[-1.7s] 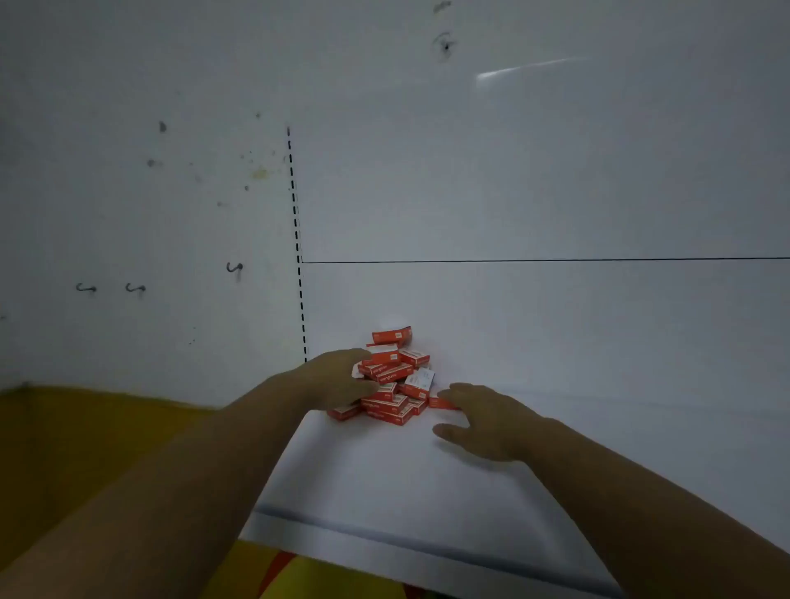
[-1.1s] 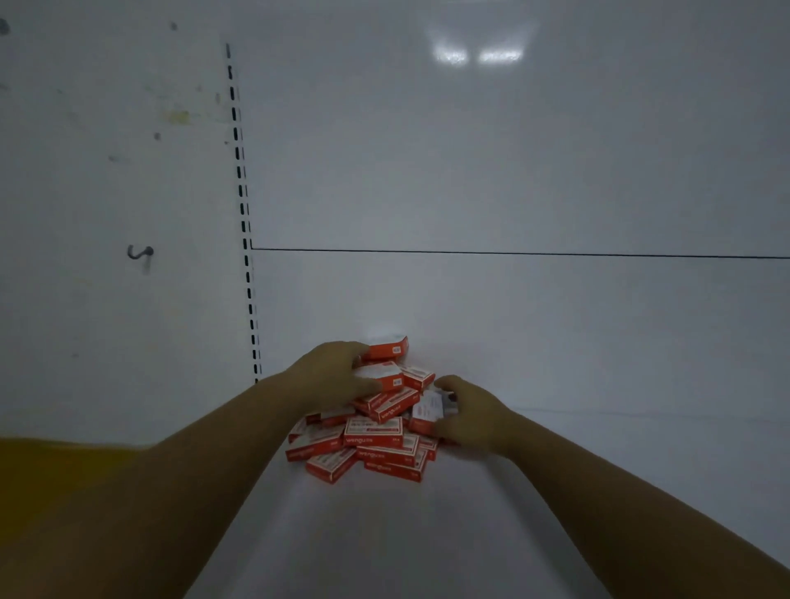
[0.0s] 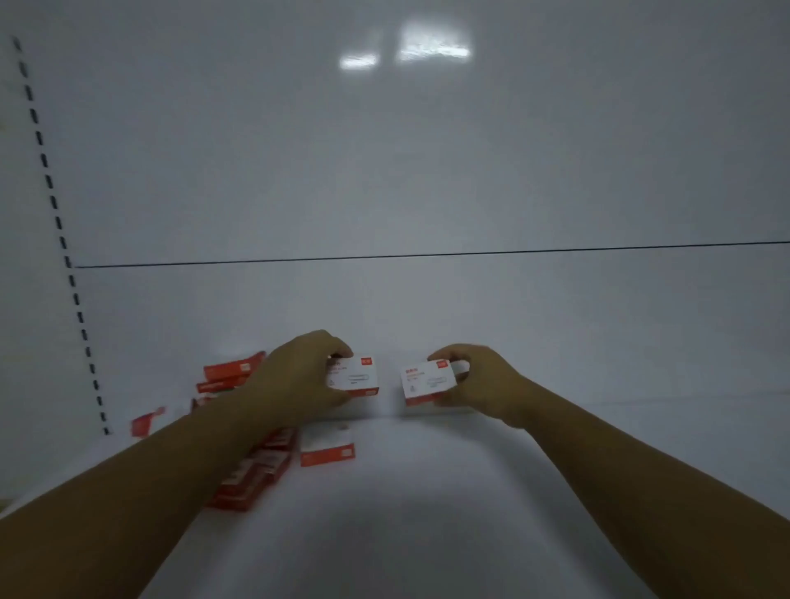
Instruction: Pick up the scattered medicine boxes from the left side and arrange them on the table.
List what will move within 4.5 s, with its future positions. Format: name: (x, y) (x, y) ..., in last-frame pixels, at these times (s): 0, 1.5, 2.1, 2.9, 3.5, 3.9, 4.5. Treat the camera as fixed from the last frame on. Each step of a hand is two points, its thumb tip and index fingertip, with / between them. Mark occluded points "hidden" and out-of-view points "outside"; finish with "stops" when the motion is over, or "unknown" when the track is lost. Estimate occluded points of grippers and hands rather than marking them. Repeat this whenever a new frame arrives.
white-topped red medicine box: (353, 375) (498, 421) stops
white-topped red medicine box: (428, 380) (564, 415) stops
red-bordered printed medicine box: hidden (219, 414) (228, 393) (631, 399) (676, 405) (692, 402) (683, 406)
red-bordered printed medicine box: hidden (264, 394) (322, 389) (756, 421) (733, 402) stops
left hand: (352, 388)/(353, 347) (215, 430)/(203, 400) (231, 408)/(227, 369) (624, 412)/(617, 372) (672, 411)/(662, 392) (701, 406)/(668, 391) (453, 553)/(408, 455)
right hand: (434, 402)/(428, 368) (278, 398)/(286, 387) (324, 400)/(332, 365) (787, 434)/(779, 395) (760, 404)/(756, 380) (742, 403)/(725, 379) (524, 571)/(483, 485)

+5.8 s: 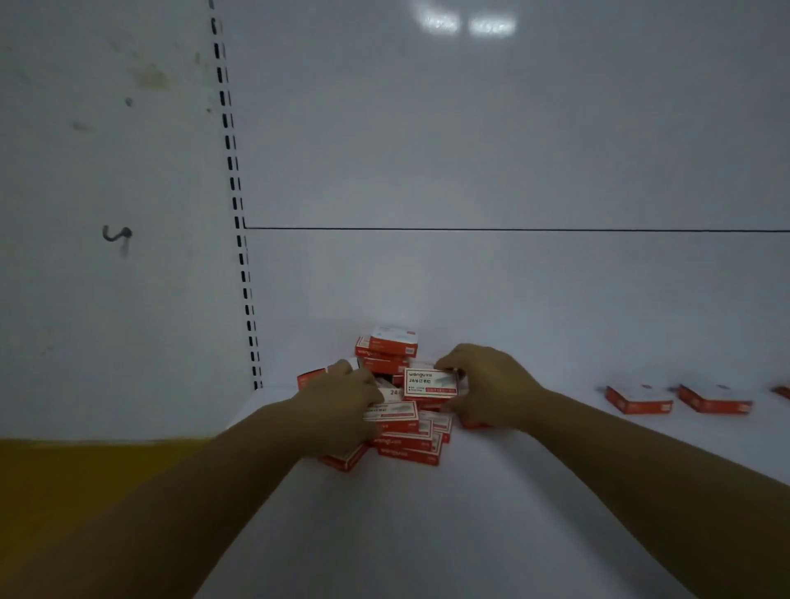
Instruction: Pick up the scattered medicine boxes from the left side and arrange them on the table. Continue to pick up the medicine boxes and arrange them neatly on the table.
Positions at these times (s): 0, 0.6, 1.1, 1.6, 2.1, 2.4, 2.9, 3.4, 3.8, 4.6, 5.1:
red-bordered printed medicine box: (383, 396) (686, 413) outside outside outside outside stops
red-bordered printed medicine box: (431, 383) outside outside outside stops
red-bordered printed medicine box: hidden hidden hidden hidden hidden hidden hidden (330, 426) (329, 435) outside outside
red-bordered printed medicine box: hidden hidden hidden hidden hidden hidden (434, 439) (403, 429) (404, 431) outside outside
left hand: (390, 424)/(389, 396) (687, 434)/(671, 389) outside outside outside (735, 542)/(632, 457) (421, 505)/(387, 455) (319, 435)/(311, 410) (322, 459)/(313, 437) (769, 463)/(748, 420) outside
right hand: (432, 403)/(431, 370) outside outside outside outside (780, 521)/(707, 440) (488, 466)/(461, 419) (391, 444)/(389, 407) (407, 441)/(400, 402) outside outside

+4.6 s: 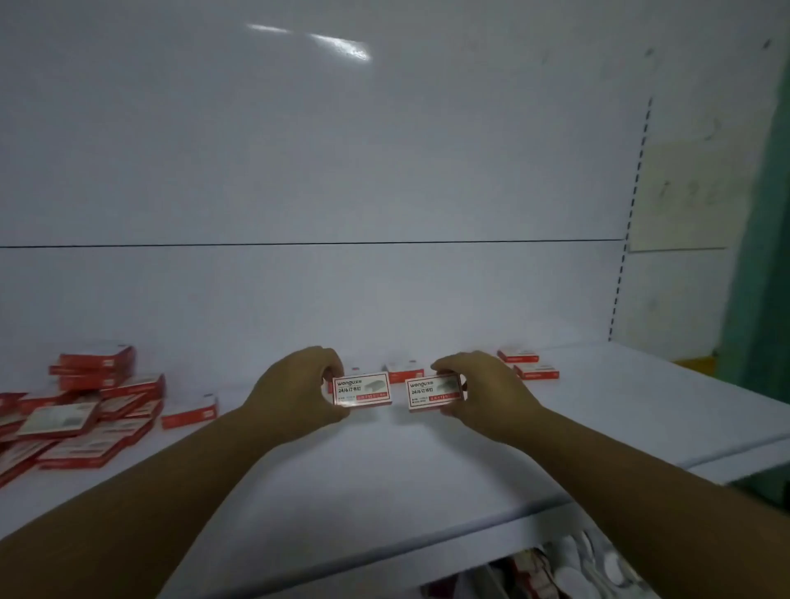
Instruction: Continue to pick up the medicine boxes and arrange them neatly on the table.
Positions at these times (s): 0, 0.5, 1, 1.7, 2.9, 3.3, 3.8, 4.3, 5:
red-bordered printed medicine box: (362, 389) (503, 383) (520, 396) stops
red-bordered printed medicine box: (434, 392) (567, 375) (566, 390) hidden hidden (569, 390) stops
white-topped red medicine box: hidden hidden hidden hidden outside (140, 426) (264, 430) (337, 396) (353, 401)
red-bordered printed medicine box: hidden hidden hidden (38, 424) (58, 400) (222, 436) (353, 419) (401, 382) (552, 419)
left hand: (351, 409)/(341, 379) (496, 399)/(487, 375) (516, 401)/(481, 379) (84, 521)/(64, 473) outside (119, 451)/(137, 400) (251, 451)/(256, 391) (332, 409)/(333, 376) (433, 408)/(420, 381)
right hand: (435, 407)/(429, 363) (570, 391)/(569, 357) (566, 384)/(556, 362) (171, 512)/(171, 445) (71, 422)/(76, 373) (225, 457)/(242, 411) (347, 439)/(357, 401) (396, 399)/(407, 364) (550, 430)/(547, 405)

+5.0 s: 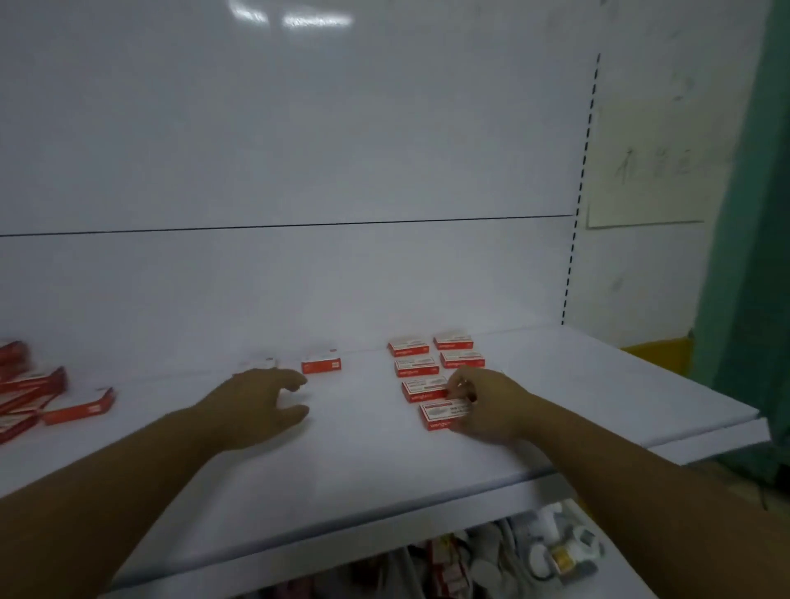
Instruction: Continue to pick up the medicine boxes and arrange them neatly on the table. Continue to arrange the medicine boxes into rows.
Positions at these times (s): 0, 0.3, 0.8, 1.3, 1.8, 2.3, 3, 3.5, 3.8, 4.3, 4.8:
white-topped red medicine box: (79, 404) (79, 404) (79, 404) (79, 404) (79, 404) (79, 404) (79, 404) (79, 404) (79, 404) (66, 404) (70, 420)
red-bordered printed medicine box: hidden hidden outside outside (77, 441) (402, 421) (458, 445) stops
red-bordered printed medicine box: hidden hidden outside outside (173, 417) (493, 396) (507, 401) stops
left hand: (311, 403)/(309, 374) (247, 446)/(237, 395) outside outside (68, 463)/(80, 429) (402, 436)/(400, 402) (469, 459)/(463, 428) (228, 487)/(213, 411) outside outside outside
right hand: (441, 425)/(443, 398) (387, 417)/(382, 379) (8, 470)/(14, 436) outside (197, 423)/(192, 398) (497, 410)/(497, 385) (515, 409)/(506, 399) (333, 428)/(321, 377) (96, 482)/(99, 426) (37, 416)/(51, 382) (56, 431)/(69, 389)

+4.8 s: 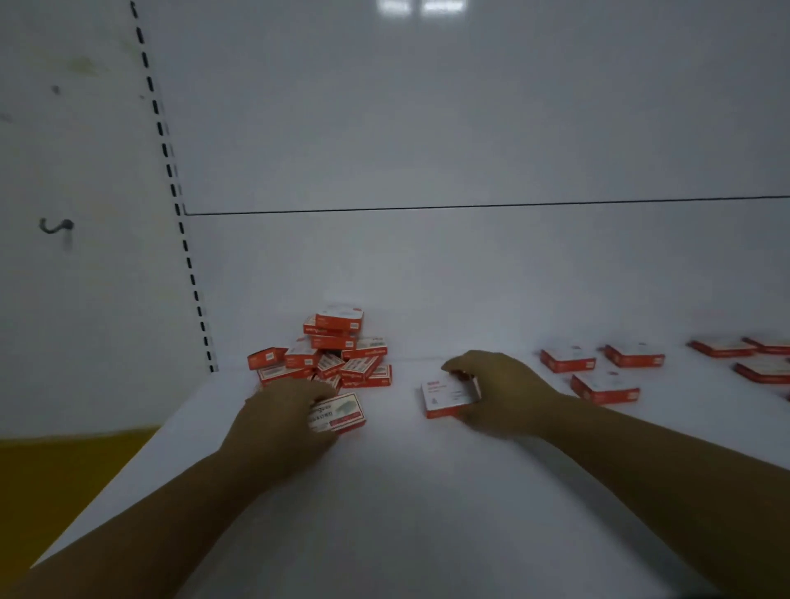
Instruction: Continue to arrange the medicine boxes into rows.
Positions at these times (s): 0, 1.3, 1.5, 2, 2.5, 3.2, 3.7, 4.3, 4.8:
white-topped red medicine box: (449, 394) (675, 382) stops
red-bordered printed medicine box: (336, 414) (698, 379) outside outside hidden hidden hidden hidden outside
red-bordered printed medicine box: hidden hidden hidden hidden hidden hidden (316, 317) (397, 332) (699, 392)
white-topped red medicine box: (339, 317) (339, 317) (339, 317) (339, 317) (339, 317) (339, 317) (369, 311) (501, 338) (749, 417)
left hand: (347, 421)/(340, 385) (704, 397)/(675, 344) outside outside (652, 457)/(574, 396) (332, 387)/(331, 348) (324, 331)/(325, 304) (392, 347)/(394, 318) (622, 403)/(604, 360)
right hand: (449, 404)/(440, 362) (714, 375)/(691, 336) outside outside (753, 419)/(694, 370) (390, 353)/(383, 323) (361, 327)/(370, 294) (500, 356)/(502, 311) (766, 438)/(745, 375)

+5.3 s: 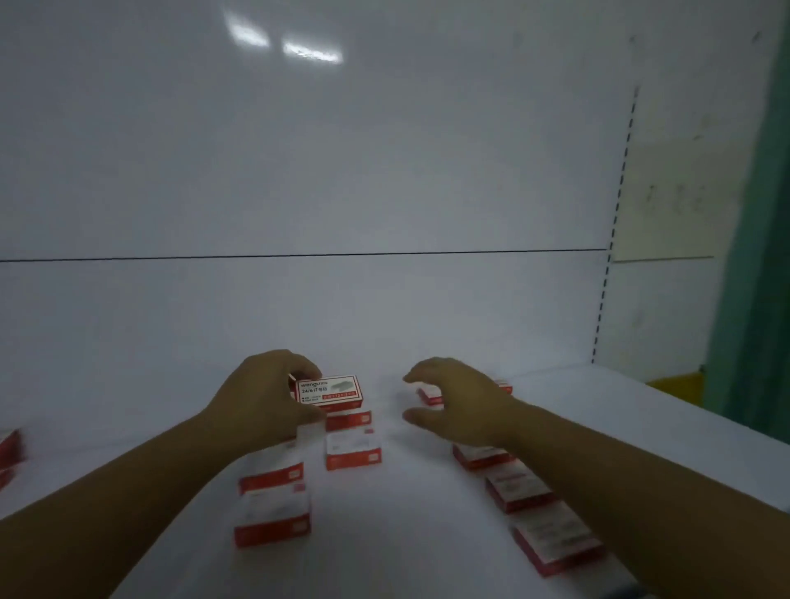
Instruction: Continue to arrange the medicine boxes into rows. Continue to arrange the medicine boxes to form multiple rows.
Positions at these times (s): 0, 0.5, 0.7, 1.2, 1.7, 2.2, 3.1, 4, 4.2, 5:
red-bordered printed medicine box: (328, 393) (547, 372) stops
red-bordered printed medicine box: outside outside outside outside outside outside outside outside outside (133, 483)
left hand: (327, 408)/(322, 373) (549, 376)/(537, 359) (547, 379)/(533, 369) (454, 382)/(422, 357) outside outside outside outside outside (0, 535)/(0, 475)
right hand: (400, 409)/(400, 369) (596, 369)/(588, 347) (605, 384)/(594, 362) (476, 394)/(457, 357) (33, 589)/(24, 512) outside outside outside outside (126, 516)/(134, 436)

